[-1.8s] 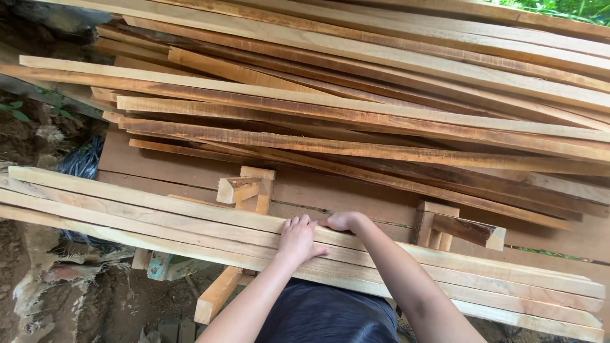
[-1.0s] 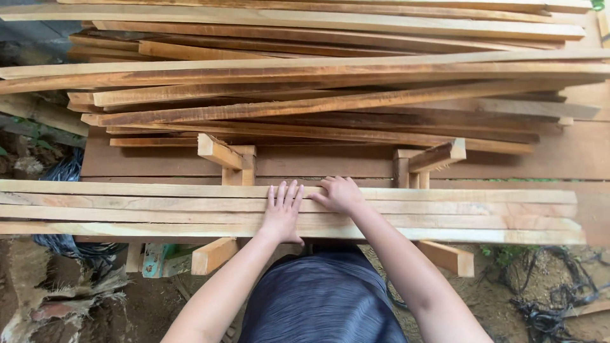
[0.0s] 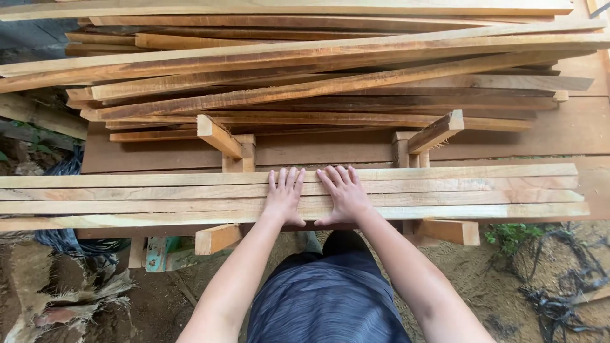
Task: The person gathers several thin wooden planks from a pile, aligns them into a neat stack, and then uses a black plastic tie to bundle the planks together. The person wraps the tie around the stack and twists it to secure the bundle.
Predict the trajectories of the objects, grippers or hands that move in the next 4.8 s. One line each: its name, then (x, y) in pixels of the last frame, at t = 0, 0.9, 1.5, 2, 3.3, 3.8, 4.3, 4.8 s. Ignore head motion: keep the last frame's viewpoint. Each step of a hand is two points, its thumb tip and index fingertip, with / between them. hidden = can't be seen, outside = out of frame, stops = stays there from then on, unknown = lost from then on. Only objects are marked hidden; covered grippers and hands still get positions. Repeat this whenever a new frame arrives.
stack of pale wooden planks: (291, 197) (299, 197) (297, 196) (305, 199) (299, 197) (282, 187) (275, 194) (261, 193)
left hand: (303, 226)/(302, 169) (307, 229)/(302, 173) (308, 228)/(301, 175) (282, 207)/(292, 209) (286, 199)/(297, 200) (250, 262)/(261, 261) (177, 212)/(193, 202) (174, 214)/(193, 202)
right hand: (317, 225)/(321, 170) (305, 174)/(337, 178) (307, 184)/(328, 176) (298, 188)/(306, 175) (308, 184)/(319, 172) (272, 183)/(270, 169) (185, 191)/(201, 170) (176, 187)/(201, 180)

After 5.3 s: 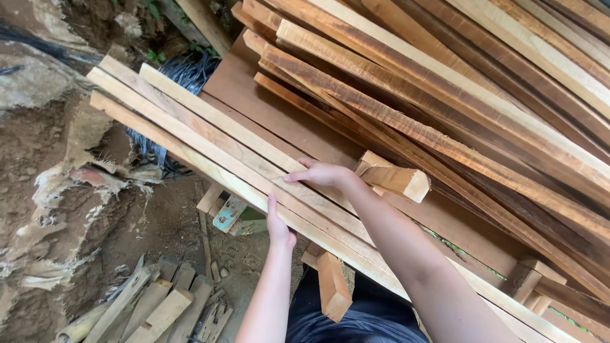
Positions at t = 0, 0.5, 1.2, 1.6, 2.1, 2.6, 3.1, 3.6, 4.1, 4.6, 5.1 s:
stack of pale wooden planks: (372, 240) (379, 249) (414, 276) (422, 278) (426, 277) (422, 279) (440, 281) (420, 266) (435, 278) (435, 277) (432, 273)
left hand: (269, 197)/(280, 190) (316, 230)/(298, 205) (454, 299)/(437, 255) (463, 306)/(446, 257) (465, 304)/(451, 259) (459, 304)/(444, 259) (415, 305)/(456, 265) (416, 307)/(459, 264) (417, 308)/(462, 264) (420, 313)/(461, 264) (421, 311)/(464, 263)
right hand: (287, 179)/(301, 161) (397, 241)/(405, 224) (457, 263)/(453, 264) (455, 265)/(451, 266) (447, 260)/(441, 264) (443, 260)/(436, 260) (489, 287)/(481, 282) (469, 341)/(453, 311) (500, 342)/(485, 306) (477, 325)/(467, 293) (457, 314)/(447, 285)

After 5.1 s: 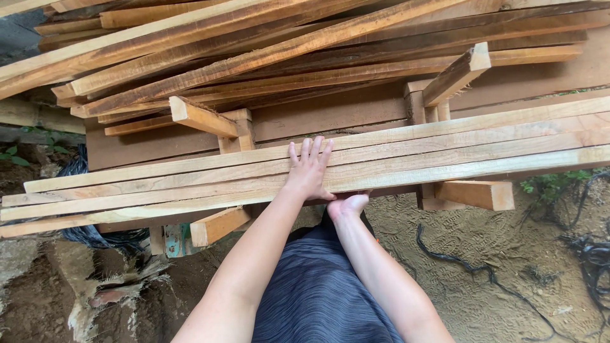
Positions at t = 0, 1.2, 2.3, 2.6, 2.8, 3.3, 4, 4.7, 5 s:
left hand: (332, 201)/(328, 140) (327, 199)/(327, 140) (328, 199)/(329, 138) (328, 200)/(329, 139) (328, 200)/(328, 139) (328, 200)/(328, 138) (326, 200)/(328, 138) (318, 199)/(320, 150) (321, 193)/(323, 148)
right hand: (372, 182)/(356, 167) (385, 178)/(372, 159) (386, 178)/(372, 161) (384, 178)/(369, 160) (374, 178)/(361, 160) (373, 180)/(360, 163) (369, 181)/(352, 167) (333, 199)/(345, 144) (327, 178)/(339, 130)

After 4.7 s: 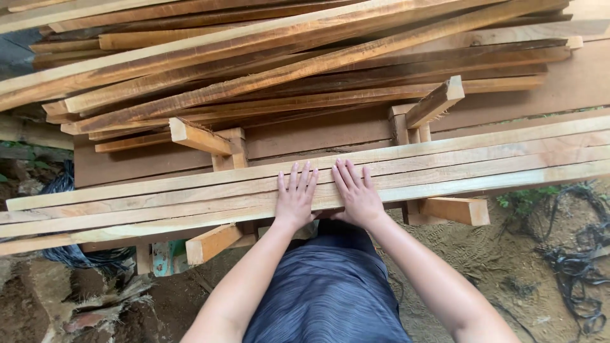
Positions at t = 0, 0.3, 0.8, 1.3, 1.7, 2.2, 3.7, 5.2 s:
stack of pale wooden planks: (315, 185) (313, 181) (311, 181) (309, 182) (338, 181) (348, 182) (456, 173) (342, 201)
left hand: (313, 215)/(314, 169) (315, 210)/(316, 167) (316, 210)/(313, 169) (311, 205)/(313, 170) (323, 212)/(323, 165) (408, 161)/(378, 142) (580, 150)/(541, 142) (406, 185)/(373, 167)
right hand: (327, 216)/(337, 164) (321, 197)/(331, 151) (296, 155)/(317, 168) (294, 155)/(320, 168) (367, 148)/(380, 126) (471, 162)/(487, 133) (597, 138)/(567, 134) (453, 164)/(456, 159)

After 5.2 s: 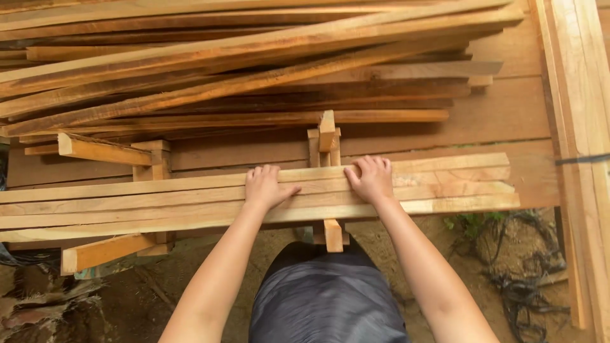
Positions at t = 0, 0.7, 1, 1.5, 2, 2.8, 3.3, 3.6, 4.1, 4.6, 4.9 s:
stack of pale wooden planks: (229, 201) (216, 202) (193, 198) (182, 196) (149, 193) (136, 199) (169, 198) (204, 198) (230, 202) (247, 188) (247, 185)
left hand: (301, 188)/(276, 169) (227, 189)/(218, 169) (204, 193)/(191, 170) (193, 187)/(178, 165) (3, 227)/(9, 232) (95, 222)/(118, 213) (175, 250)/(186, 252) (162, 205)/(184, 205) (147, 205)/(169, 201) (144, 189)/(171, 193) (175, 201)/(181, 198)
right hand: (347, 168)/(355, 164) (249, 168)/(269, 158) (186, 183)/(226, 178) (185, 186)/(212, 171) (84, 197)/(101, 173) (69, 199)/(103, 184) (201, 208)/(202, 213) (269, 205)/(263, 222) (289, 185)/(288, 184) (289, 170)/(286, 171) (203, 201)/(216, 212)

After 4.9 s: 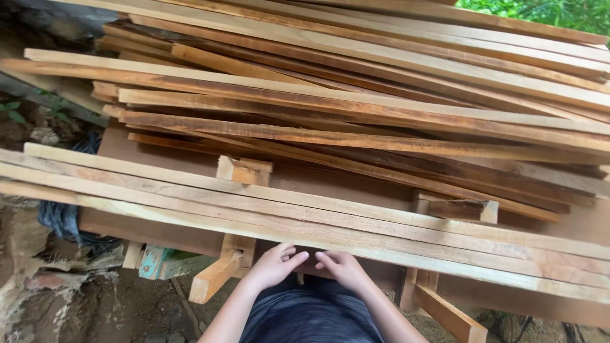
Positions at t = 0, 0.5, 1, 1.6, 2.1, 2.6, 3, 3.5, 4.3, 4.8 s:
stack of pale wooden planks: (310, 224) (310, 224) (320, 216) (308, 220) (297, 220) (287, 211) stops
black plastic tie: hidden hidden hidden hidden hidden hidden (103, 224) (113, 233) (107, 235) (101, 240)
left hand: (304, 252)/(293, 242) (159, 216)/(138, 213) (190, 211)/(215, 208) (152, 218)/(176, 212) (156, 217)/(179, 213) (103, 244)/(107, 242) (63, 235)/(69, 230) (74, 232)/(77, 228) (58, 229)/(60, 220) (82, 233)/(82, 229)
right hand: (320, 254)/(319, 265) (192, 219)/(196, 191) (173, 186)/(206, 187) (159, 193)/(185, 189) (154, 194)/(180, 190) (87, 241)/(97, 235) (100, 222)/(109, 219) (109, 219)/(116, 218) (101, 209)/(109, 206) (109, 235)/(106, 239)

